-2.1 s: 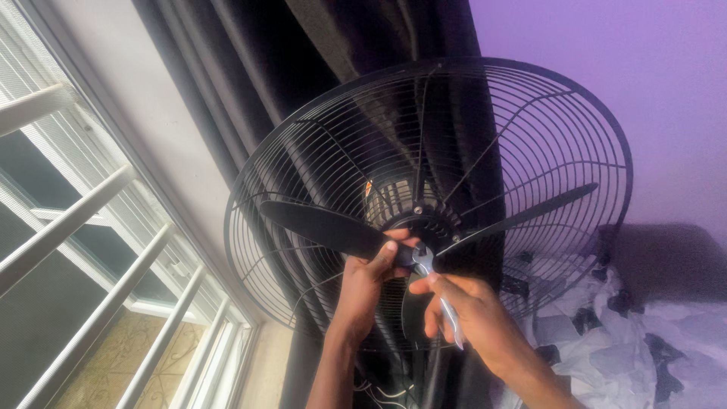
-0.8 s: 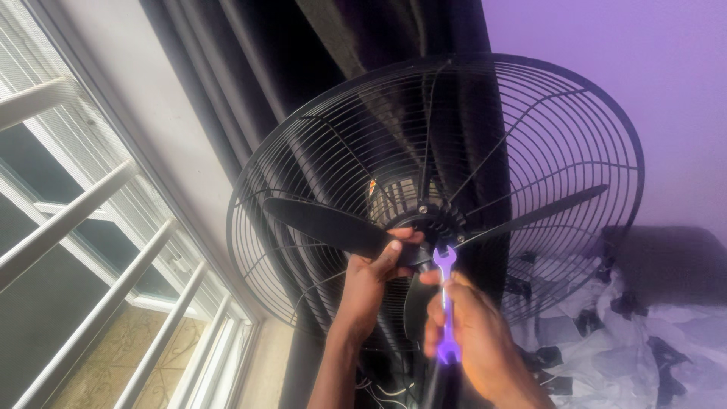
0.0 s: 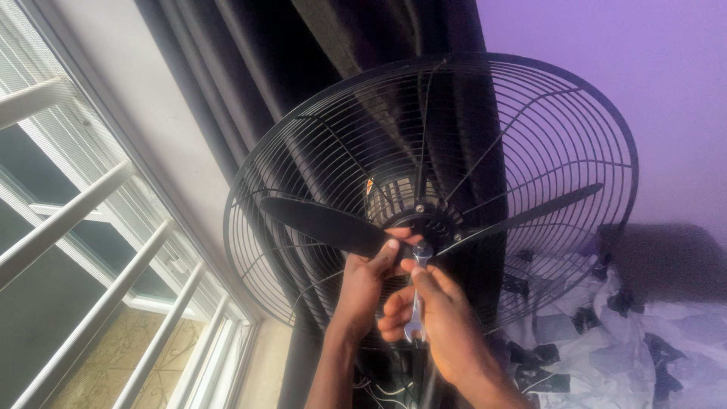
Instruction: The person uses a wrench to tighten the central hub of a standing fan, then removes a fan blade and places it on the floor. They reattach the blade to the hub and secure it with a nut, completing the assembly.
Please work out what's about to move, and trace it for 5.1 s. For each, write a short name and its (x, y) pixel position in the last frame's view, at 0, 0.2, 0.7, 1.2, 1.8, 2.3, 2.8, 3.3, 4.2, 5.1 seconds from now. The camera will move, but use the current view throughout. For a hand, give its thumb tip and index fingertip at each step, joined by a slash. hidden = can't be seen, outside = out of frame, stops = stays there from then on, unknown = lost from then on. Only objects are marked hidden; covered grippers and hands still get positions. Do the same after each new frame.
silver open-ended wrench: (418, 295) (421, 294) (498, 260) (448, 302) (417, 295) (453, 293) (445, 305) (412, 292) (497, 256) (404, 291)
right hand: (420, 263)/(401, 264) (419, 261)/(403, 264) (482, 238)/(479, 263) (445, 277)/(422, 289) (423, 262)/(397, 268) (444, 266)/(419, 271) (449, 288)/(429, 284) (420, 269)/(411, 270) (486, 242)/(476, 248) (414, 269)/(398, 276)

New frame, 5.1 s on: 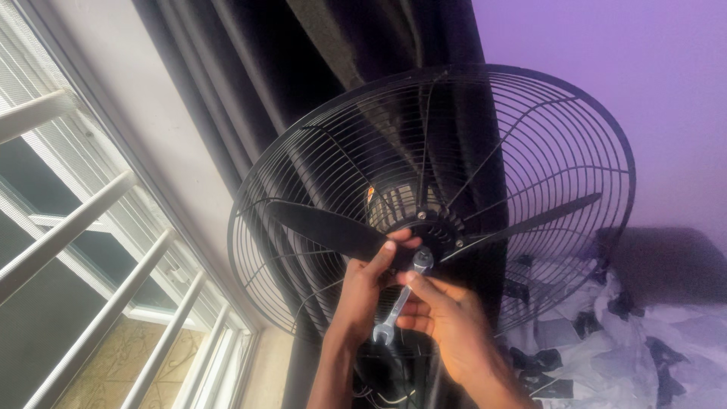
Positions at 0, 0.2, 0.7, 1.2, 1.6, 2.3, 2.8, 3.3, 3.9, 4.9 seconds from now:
silver open-ended wrench: (403, 297) (403, 291) (405, 289) (405, 291) (405, 290) (503, 272) (436, 302) (436, 295) (489, 277) (408, 294)
right hand: (413, 274)/(397, 282) (415, 270)/(400, 279) (417, 267)/(404, 276) (417, 265)/(407, 276) (418, 265)/(408, 277) (491, 255)/(473, 264) (435, 269)/(410, 288) (433, 264)/(407, 283) (474, 257)/(458, 269) (416, 264)/(393, 275)

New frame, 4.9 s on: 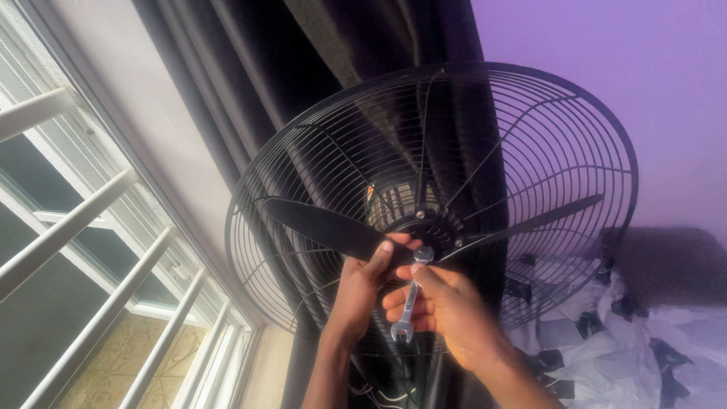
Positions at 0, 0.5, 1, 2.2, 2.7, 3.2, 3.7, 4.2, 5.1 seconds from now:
silver open-ended wrench: (412, 294) (468, 278) (464, 304) (471, 264) (454, 305) (420, 299) (405, 294) (488, 285) (433, 303)
right hand: (421, 264)/(397, 275) (460, 254)/(438, 271) (458, 275)/(433, 291) (454, 244)/(458, 272) (453, 276)/(427, 300) (425, 268)/(400, 278) (416, 266)/(391, 274) (474, 246)/(448, 270) (420, 281)/(421, 271)

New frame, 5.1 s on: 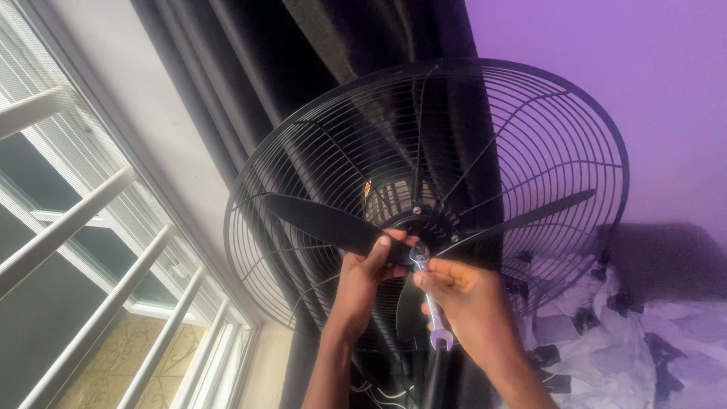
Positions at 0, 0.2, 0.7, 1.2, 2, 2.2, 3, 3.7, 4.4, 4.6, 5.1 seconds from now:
silver open-ended wrench: (431, 299) (427, 295) (434, 290) (466, 258) (416, 302) (411, 295) (446, 288) (450, 302) (493, 265) (496, 279) (428, 296)
right hand: (417, 278)/(418, 267) (421, 277)/(423, 265) (423, 265)/(431, 250) (449, 266)/(445, 247) (420, 276)/(413, 278) (417, 268)/(410, 276) (431, 257)/(425, 271) (445, 267)/(421, 290) (463, 247)/(463, 267) (472, 258)/(461, 270) (429, 260)/(405, 284)

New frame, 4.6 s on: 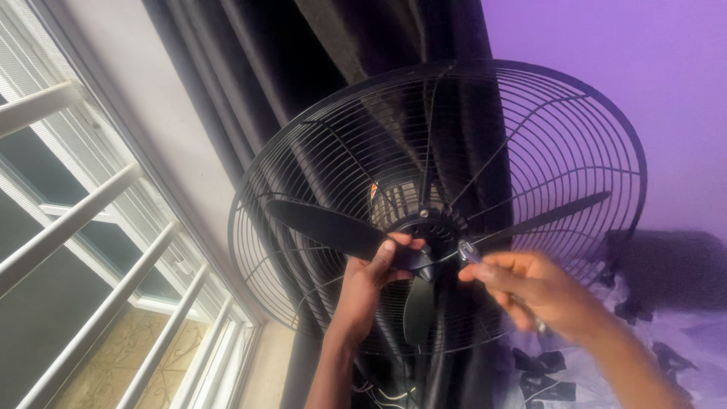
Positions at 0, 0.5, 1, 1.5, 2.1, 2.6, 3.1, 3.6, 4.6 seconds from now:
silver open-ended wrench: (504, 286) (433, 302) (458, 287) (474, 301) (447, 312) (426, 299) (403, 291) (480, 281) (408, 300)
right hand: (480, 264)/(468, 276) (435, 266)/(410, 290) (446, 250)/(424, 273) (464, 273)/(446, 280) (439, 275)/(414, 295) (430, 256)/(399, 274) (417, 261)/(392, 274) (454, 258)/(449, 271) (419, 269)/(399, 276)

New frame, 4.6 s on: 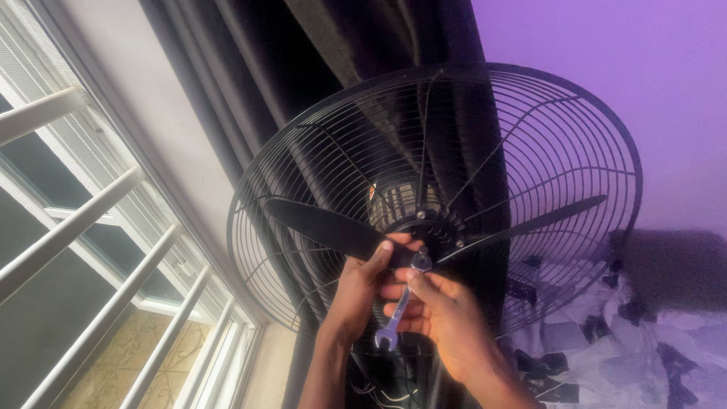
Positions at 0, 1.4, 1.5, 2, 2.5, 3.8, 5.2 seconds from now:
silver open-ended wrench: (404, 300) (407, 294) (412, 298) (467, 283) (461, 280) (431, 318) (464, 258)
right hand: (415, 270)/(396, 276) (415, 265)/(399, 277) (416, 269)/(401, 281) (449, 278)/(453, 261) (435, 275)/(440, 258) (425, 291)/(418, 296) (426, 245)/(439, 244)

